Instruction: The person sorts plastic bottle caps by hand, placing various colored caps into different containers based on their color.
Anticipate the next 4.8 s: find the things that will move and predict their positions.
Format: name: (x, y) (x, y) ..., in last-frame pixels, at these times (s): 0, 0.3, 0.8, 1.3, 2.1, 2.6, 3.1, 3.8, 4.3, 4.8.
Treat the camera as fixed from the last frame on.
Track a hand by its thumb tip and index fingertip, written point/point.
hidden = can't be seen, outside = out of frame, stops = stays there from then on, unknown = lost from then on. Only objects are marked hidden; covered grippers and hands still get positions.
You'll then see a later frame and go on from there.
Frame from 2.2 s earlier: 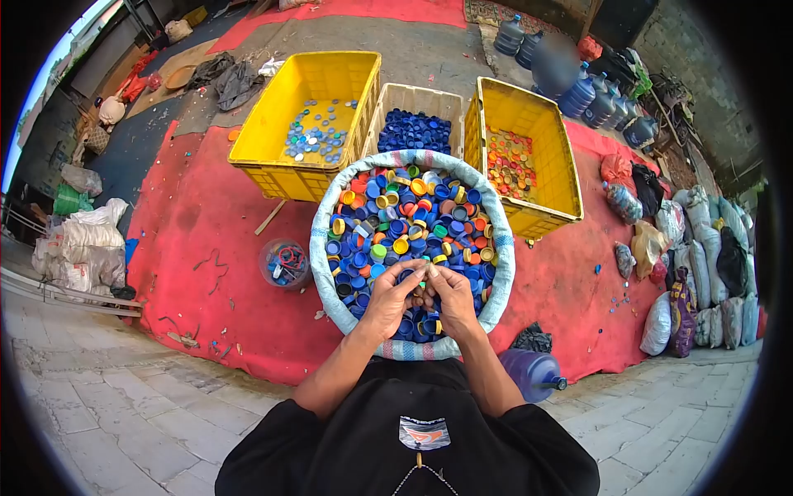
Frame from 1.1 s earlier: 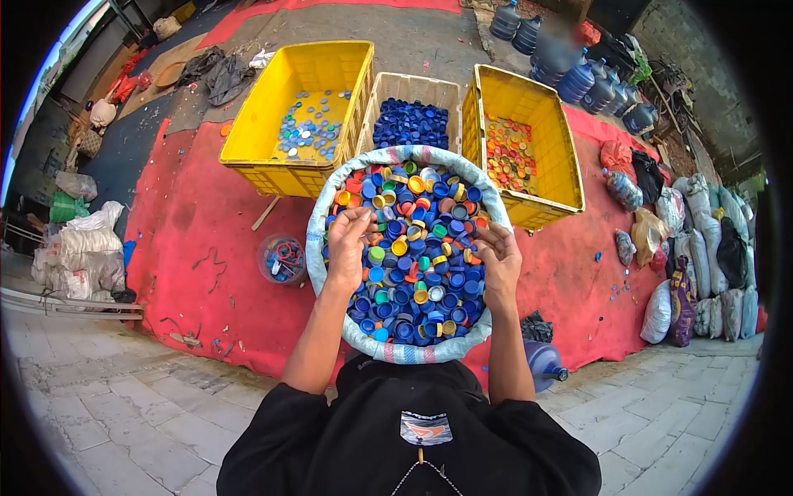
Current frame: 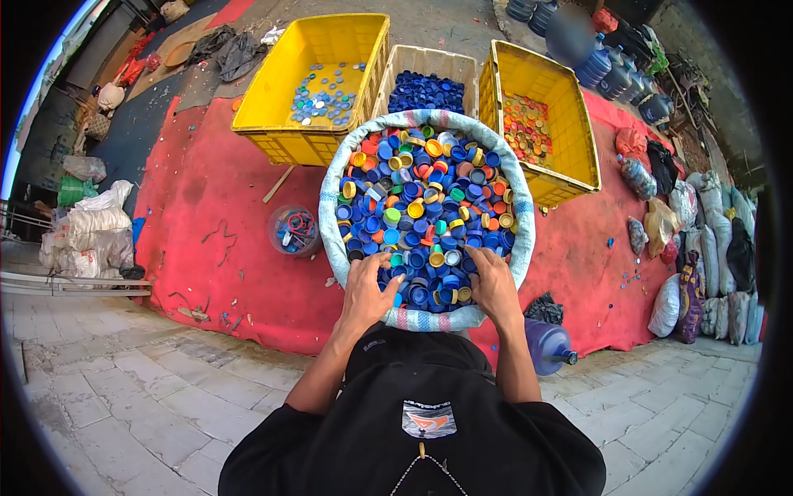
bunch of blue bottle caps: hidden hidden (473, 288) (436, 278) (462, 279) (480, 280) (469, 280) (453, 281) (457, 234) (455, 237)
bunch of blue bottle caps: hidden hidden hidden (350, 258) hidden hidden hidden (378, 262) (412, 235) (412, 238)
left hand: (399, 279)/(388, 255) (403, 283)/(390, 255) (407, 279)/(390, 251) (340, 245)/(352, 240) (374, 277)/(367, 264) (383, 292)/(385, 278) (371, 253)/(377, 252) (370, 245)/(387, 240) (392, 217)/(417, 214) (393, 222)/(419, 220)
right hand: (476, 277)/(471, 246) (473, 267)/(485, 235) (498, 270)/(476, 258) (414, 278)/(421, 262) (416, 256)/(418, 238) (488, 264)/(479, 258) (426, 298)/(433, 269) (441, 259)/(436, 249) (472, 237)/(457, 213) (465, 245)/(455, 220)

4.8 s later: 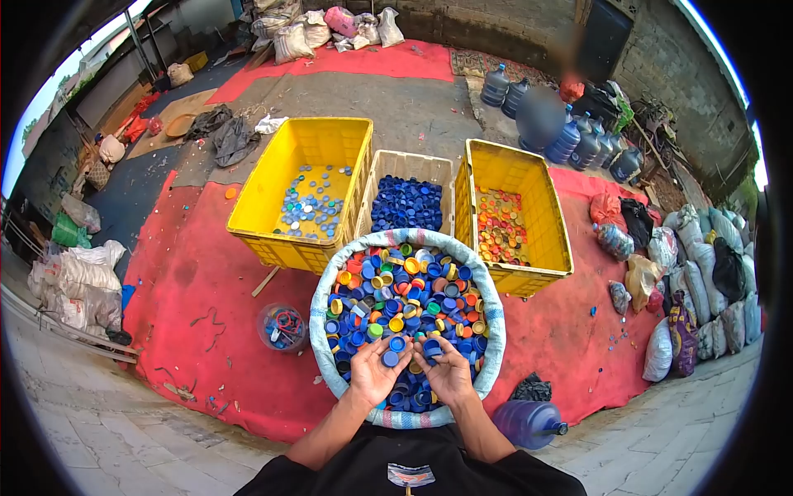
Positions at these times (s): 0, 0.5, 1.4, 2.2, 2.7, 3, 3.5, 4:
bunch of blue bottle caps: hidden hidden hidden hidden hidden (466, 364) (465, 376) (438, 364)
left hand: (376, 340)/(399, 337) (368, 189)/(389, 215) (357, 349)/(356, 349) (372, 370)/(365, 362) (395, 378)/(388, 360) (402, 378)/(395, 356) (406, 374)/(396, 360) (379, 357)/(373, 349)
right hand: (439, 357)/(431, 334) (446, 218)/(432, 215) (424, 372)/(425, 355) (431, 360)/(426, 335) (434, 353)/(443, 326) (486, 362)/(472, 351) (485, 367)/(471, 369) (419, 362)/(424, 354)

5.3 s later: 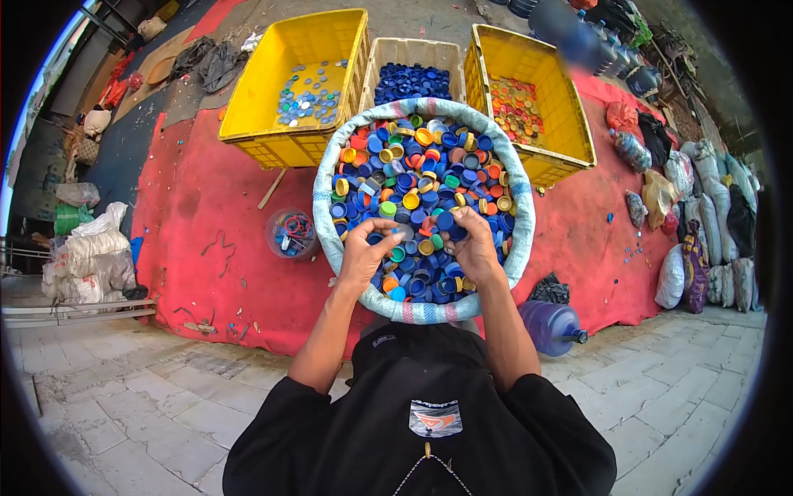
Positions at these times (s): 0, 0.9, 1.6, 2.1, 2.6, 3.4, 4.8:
bunch of blue bottle caps: (457, 232) (464, 256) (457, 252) (449, 223) hidden hidden hidden
bunch of blue bottle caps: (374, 238) hidden hidden (408, 215) hidden hidden hidden
left hand: (400, 237)/(394, 228) (409, 228)/(427, 209) (416, 219)/(420, 208) (409, 199)/(419, 191) (375, 47)/(399, 75) (370, 220)/(376, 241) (389, 225)/(385, 220)
right hand: (458, 211)/(456, 217) (471, 246)/(458, 234) (462, 241)/(451, 231) (448, 220)/(445, 205) (466, 83)/(453, 85) (448, 235)/(453, 228) (391, 233)/(391, 202)

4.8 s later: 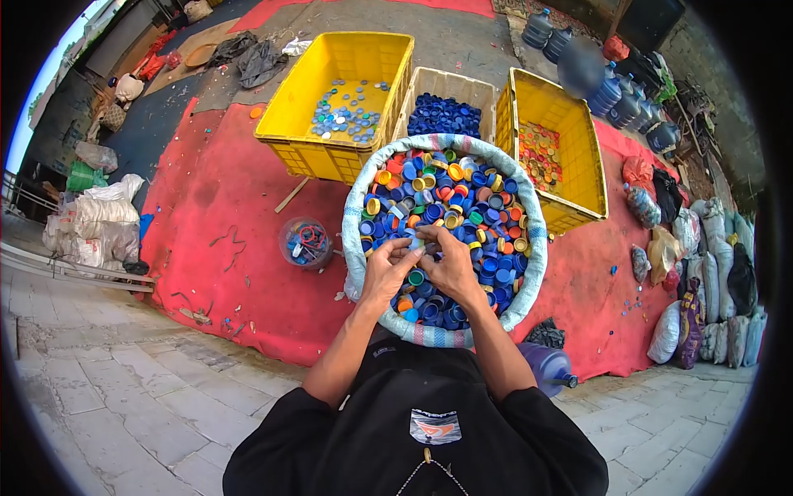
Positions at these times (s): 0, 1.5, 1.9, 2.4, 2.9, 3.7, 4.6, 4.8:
bunch of green bottle caps: hidden (483, 284) (458, 286) (452, 288) (458, 276) (468, 256) hidden hidden
teal and pale blue bottle caps: hidden hidden hidden (429, 276) (413, 274) (400, 262) hidden hidden
left hand: (418, 249)/(413, 244) (419, 282)/(421, 270) (415, 279)/(414, 262) (421, 271)/(422, 265) (415, 261)/(417, 264) (391, 249)/(407, 246) (319, 162)/(331, 164) (366, 219)/(355, 206)
right hand: (418, 256)/(423, 228) (463, 278)/(468, 267) (444, 286)/(448, 269) (431, 286)/(434, 268) (470, 274)/(474, 248) (477, 245)/(463, 236) (451, 169)/(454, 151) (478, 240)/(478, 220)

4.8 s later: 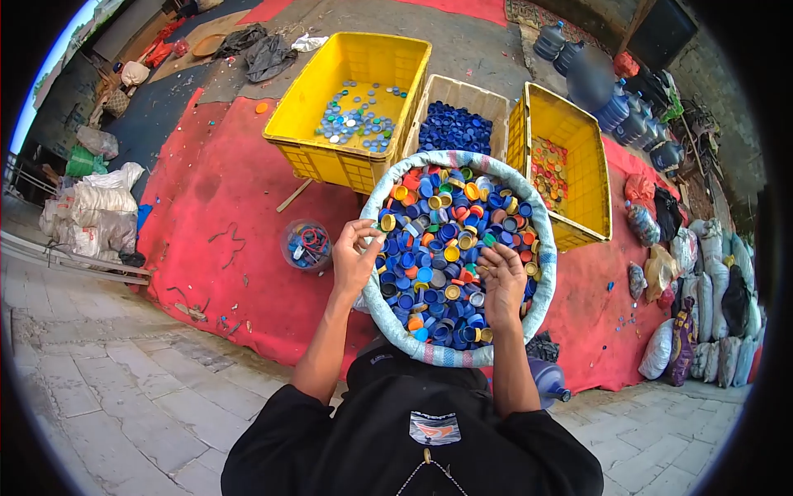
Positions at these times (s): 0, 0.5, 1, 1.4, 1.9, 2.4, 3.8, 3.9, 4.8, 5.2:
bunch of blue bottle caps: hidden hidden (406, 252) (381, 288) (360, 307) hidden (386, 300) (383, 302) (403, 299) (434, 275)
bunch of blue bottle caps: hidden hidden hidden hidden hidden hidden hidden hidden (464, 269) (480, 279)
left hand: (384, 239)/(373, 225) (405, 256)/(400, 218) (421, 262)/(405, 239) (373, 272)/(387, 263) (357, 279)/(360, 281) (387, 247)/(371, 238) (383, 276)/(405, 274) (378, 281)/(404, 280) (402, 276)/(413, 269) (424, 252)/(439, 252)
right hand: (494, 266)/(495, 246) (481, 312)/(482, 293) (479, 312)/(479, 296) (456, 290)/(455, 273) (412, 254)/(415, 232) (436, 250)/(437, 238) (427, 258)/(432, 231) (423, 259)/(427, 230) (462, 251)/(457, 244) (496, 278)/(482, 259)

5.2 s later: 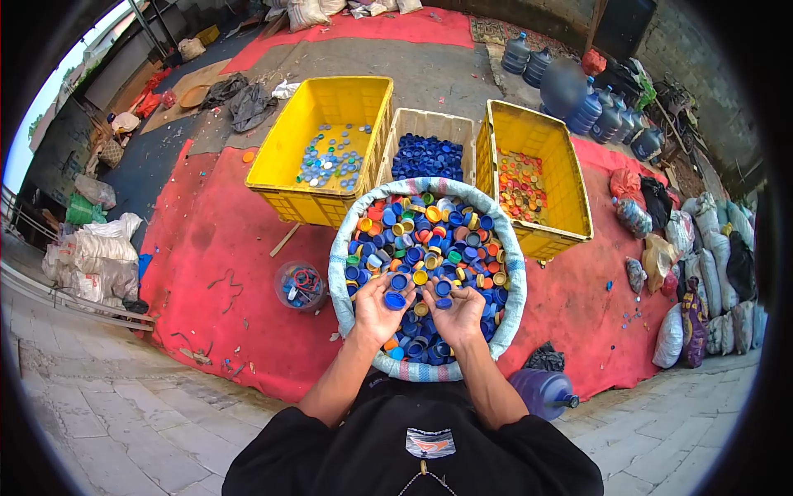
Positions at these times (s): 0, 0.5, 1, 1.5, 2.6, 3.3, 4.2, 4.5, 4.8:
yellow bottle cap: hidden hidden (422, 308) (422, 308) (426, 312) (447, 329) (425, 299) hidden hidden
yellow bottle cap: hidden hidden hidden (378, 283) (378, 283) (378, 280) (373, 273) (352, 274) (331, 275)
left hand: (383, 274)/(398, 272) (367, 141)/(390, 163) (374, 275)/(385, 284) (387, 308)/(385, 306) (377, 300)/(365, 287) (386, 288)/(378, 271) (385, 278)/(375, 268) (345, 265)/(358, 268) (333, 265)/(339, 266)
right hand: (456, 290)/(443, 275) (501, 188)/(479, 183) (477, 314)/(482, 294) (439, 325)/(442, 302) (422, 320)/(430, 298) (463, 328)/(447, 313) (432, 282)/(428, 292) (420, 271)/(427, 271) (421, 269)/(426, 254)

